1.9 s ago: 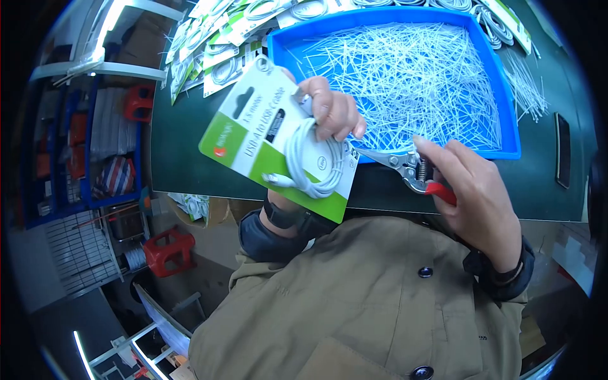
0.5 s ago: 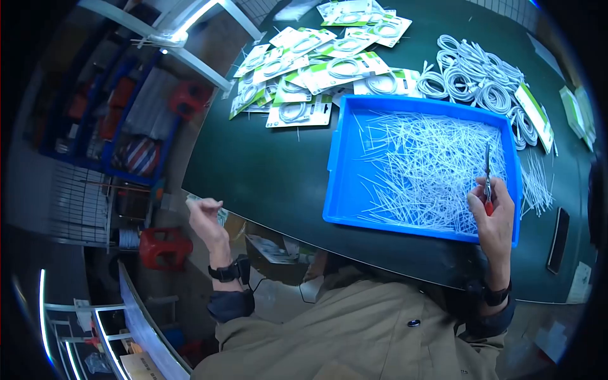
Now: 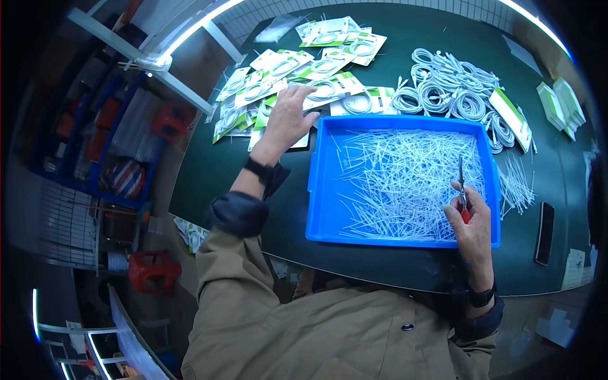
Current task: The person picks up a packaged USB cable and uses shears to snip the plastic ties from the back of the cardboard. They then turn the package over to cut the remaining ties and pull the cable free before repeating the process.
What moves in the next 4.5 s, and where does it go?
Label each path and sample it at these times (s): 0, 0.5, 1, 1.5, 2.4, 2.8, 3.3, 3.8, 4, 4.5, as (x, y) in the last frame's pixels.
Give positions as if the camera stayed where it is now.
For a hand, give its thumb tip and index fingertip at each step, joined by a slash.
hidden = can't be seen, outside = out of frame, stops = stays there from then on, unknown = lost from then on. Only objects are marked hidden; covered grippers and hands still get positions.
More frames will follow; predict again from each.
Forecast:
red-handled shears: (463, 195) (466, 190) (414, 224) (423, 223) (417, 239) (417, 240) (424, 249) (421, 248) (422, 248) (419, 252)
packaged USB cable: (323, 90) (300, 66) (359, 185) (377, 194) (399, 204) (399, 205) (380, 189) (381, 190) (383, 188) (389, 192)
left hand: (315, 114)/(314, 90) (301, 79)/(286, 76) (339, 174)/(351, 161) (364, 186)/(372, 169) (389, 193)/(396, 177) (393, 191)/(404, 178) (361, 175)/(375, 166) (364, 177)/(378, 168) (363, 176)/(382, 168) (380, 179)/(386, 169)
right hand: (444, 209)/(452, 185) (451, 206)/(459, 179) (413, 250)/(427, 203) (419, 247)/(436, 205) (415, 269)/(429, 224) (417, 262)/(428, 222) (422, 271)/(435, 231) (423, 269)/(433, 230) (417, 272)/(433, 233) (414, 274)/(431, 238)

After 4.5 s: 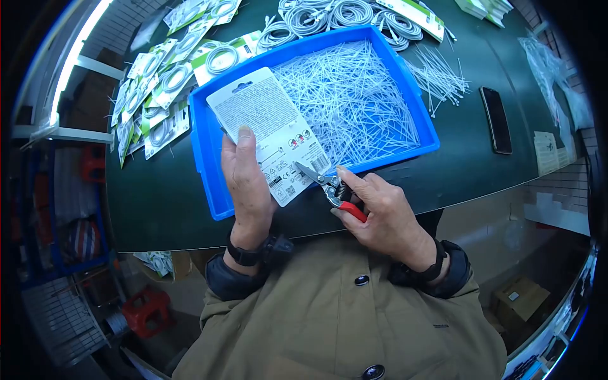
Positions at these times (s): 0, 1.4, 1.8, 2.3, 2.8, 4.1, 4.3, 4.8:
red-handled shears: (333, 187) (278, 206) (294, 201) (293, 189) (344, 118) (372, 106) (354, 107) (297, 160)
packaged USB cable: (269, 136) (177, 194) (181, 194) (223, 193) (149, 248) hidden hidden hidden
packaged USB cable: (175, 79) (175, 79) (175, 79) (175, 79) (175, 79) (164, 86) (135, 102) (205, 148)
left hand: (242, 128)/(252, 114) (168, 143)/(192, 171) (166, 149)/(194, 171) (219, 141)/(242, 175) (119, 211)/(156, 236) (175, 94)/(160, 83) (144, 105)/(136, 98) (178, 148)/(189, 128)
right hand: (341, 213)/(341, 166) (310, 225)/(270, 186) (321, 216)/(291, 181) (288, 215)/(285, 181) (339, 142)/(348, 114) (361, 132)/(368, 97) (345, 135)/(350, 92) (311, 194)/(299, 133)

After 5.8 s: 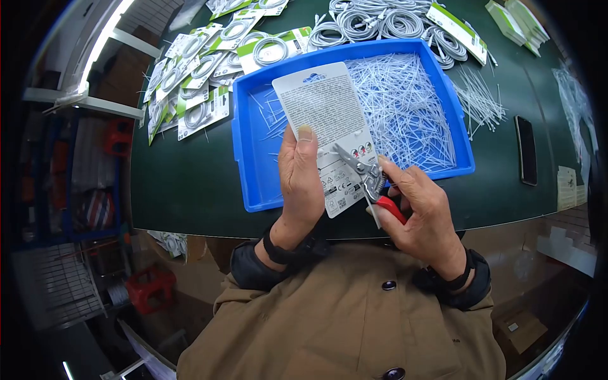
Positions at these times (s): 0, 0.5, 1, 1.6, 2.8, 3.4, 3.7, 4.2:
red-handled shears: (371, 178) (367, 179) (382, 190) (369, 190) (359, 200) (323, 211) (331, 209) (331, 189)
packaged USB cable: (329, 139) (334, 142) (297, 130) (301, 135) (211, 184) (214, 188) (222, 185) (264, 189)
left hand: (306, 127)/(320, 106) (315, 128)/(326, 109) (258, 119)/(281, 105) (269, 126)/(289, 111) (215, 143)/(228, 158) (218, 140)/(244, 169) (229, 134)/(254, 170) (270, 134)/(287, 167)
right hand: (377, 211)/(383, 157) (375, 208)/(375, 157) (386, 217)/(390, 168) (376, 218)/(378, 168) (371, 230)/(360, 176) (354, 233)/(320, 189) (359, 225)/(332, 190) (333, 205)/(333, 175)

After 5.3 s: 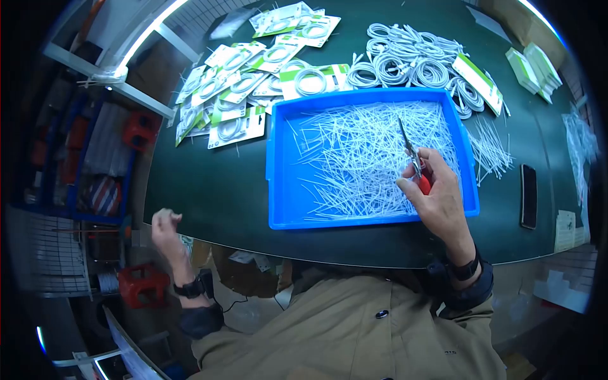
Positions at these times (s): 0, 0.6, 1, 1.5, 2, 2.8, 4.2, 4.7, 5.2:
red-handled shears: (417, 163) (416, 165) (411, 166) (414, 165) (373, 198) (399, 202) (389, 214) (392, 214) (396, 224)
packaged USB cable: (313, 82) (319, 82) (299, 66) (250, 63) (312, 170) (348, 175) (367, 183) (367, 182) (339, 166)
left hand: (163, 210)/(171, 211) (313, 79)/(309, 73) (302, 83)/(287, 74) (239, 53)/(255, 53) (284, 160)/(303, 146) (340, 164)/(350, 149) (353, 160)/(374, 159) (354, 159)/(377, 160) (313, 146)/(340, 143)
right hand: (399, 183)/(412, 157) (401, 186)/(413, 157) (398, 188)/(410, 158) (401, 190)/(416, 142) (376, 229)/(384, 178) (397, 229)/(411, 185) (394, 243)/(400, 200) (397, 238)/(400, 199) (398, 249)/(403, 205)

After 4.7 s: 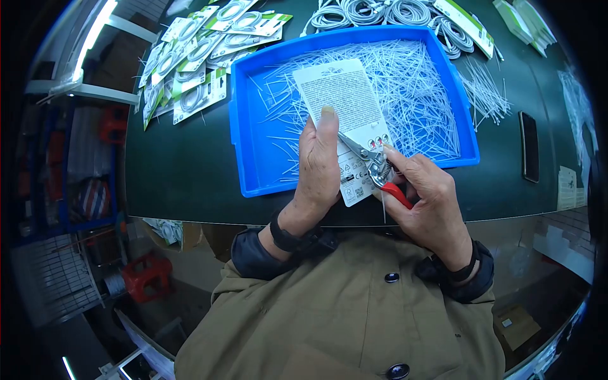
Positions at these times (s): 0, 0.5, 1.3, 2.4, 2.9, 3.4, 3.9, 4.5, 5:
red-handled shears: (377, 166) (384, 178) (377, 177) (328, 206) (325, 198) (349, 195) (357, 165) (368, 172) (355, 192)
packaged USB cable: (344, 131) (307, 116) (319, 122) (202, 174) (210, 177) (227, 167) (283, 180) (299, 183) (302, 160)
left hand: (322, 105)/(353, 104) (271, 97)/(306, 89) (288, 103)/(318, 97) (197, 109)/(225, 155) (207, 111)/(242, 161) (225, 108)/(257, 156) (273, 141)/(308, 157) (300, 146)/(320, 151) (337, 161)/(326, 148)
right hand: (387, 194)/(385, 147) (390, 206)/(390, 155) (385, 205)/(388, 162) (358, 231)/(328, 183) (352, 221)/(325, 178) (368, 217)/(350, 175) (328, 192)/(347, 160) (337, 183)/(353, 153) (353, 185)/(338, 167)

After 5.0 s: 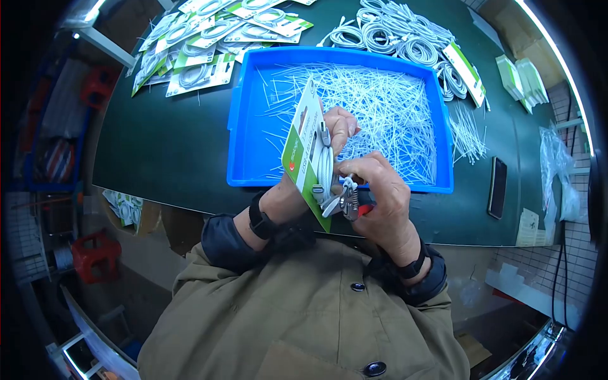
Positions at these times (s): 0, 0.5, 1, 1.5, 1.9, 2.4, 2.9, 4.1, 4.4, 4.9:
red-handled shears: (349, 198) (366, 177) (358, 177) (354, 180) (349, 179) (368, 159) (413, 137) (415, 145) (407, 137) (340, 164)
packaged USB cable: (310, 157) (320, 159) (305, 201) (308, 194) (309, 190) (307, 174) (251, 180) hidden hidden hidden
packaged USB cable: (199, 76) (199, 76) (199, 76) (199, 76) (199, 76) (199, 76) (199, 76) (202, 75) (181, 77) (228, 112)
left hand: (346, 163)/(331, 152) (342, 135)/(338, 148) (277, 127)/(323, 161) (263, 121)/(330, 162) (291, 122)/(330, 161) (312, 113)/(324, 157) (219, 97)/(270, 164) (206, 90)/(197, 66) (188, 89)/(180, 78) (200, 102)/(218, 90)
right hand: (345, 191)/(342, 170) (338, 186)/(348, 165) (330, 188)/(351, 161) (345, 183)/(350, 159) (343, 183)/(346, 159) (337, 183)/(348, 161) (387, 154)/(383, 141) (402, 159)/(396, 135) (403, 149)/(392, 125) (334, 206)/(347, 138)

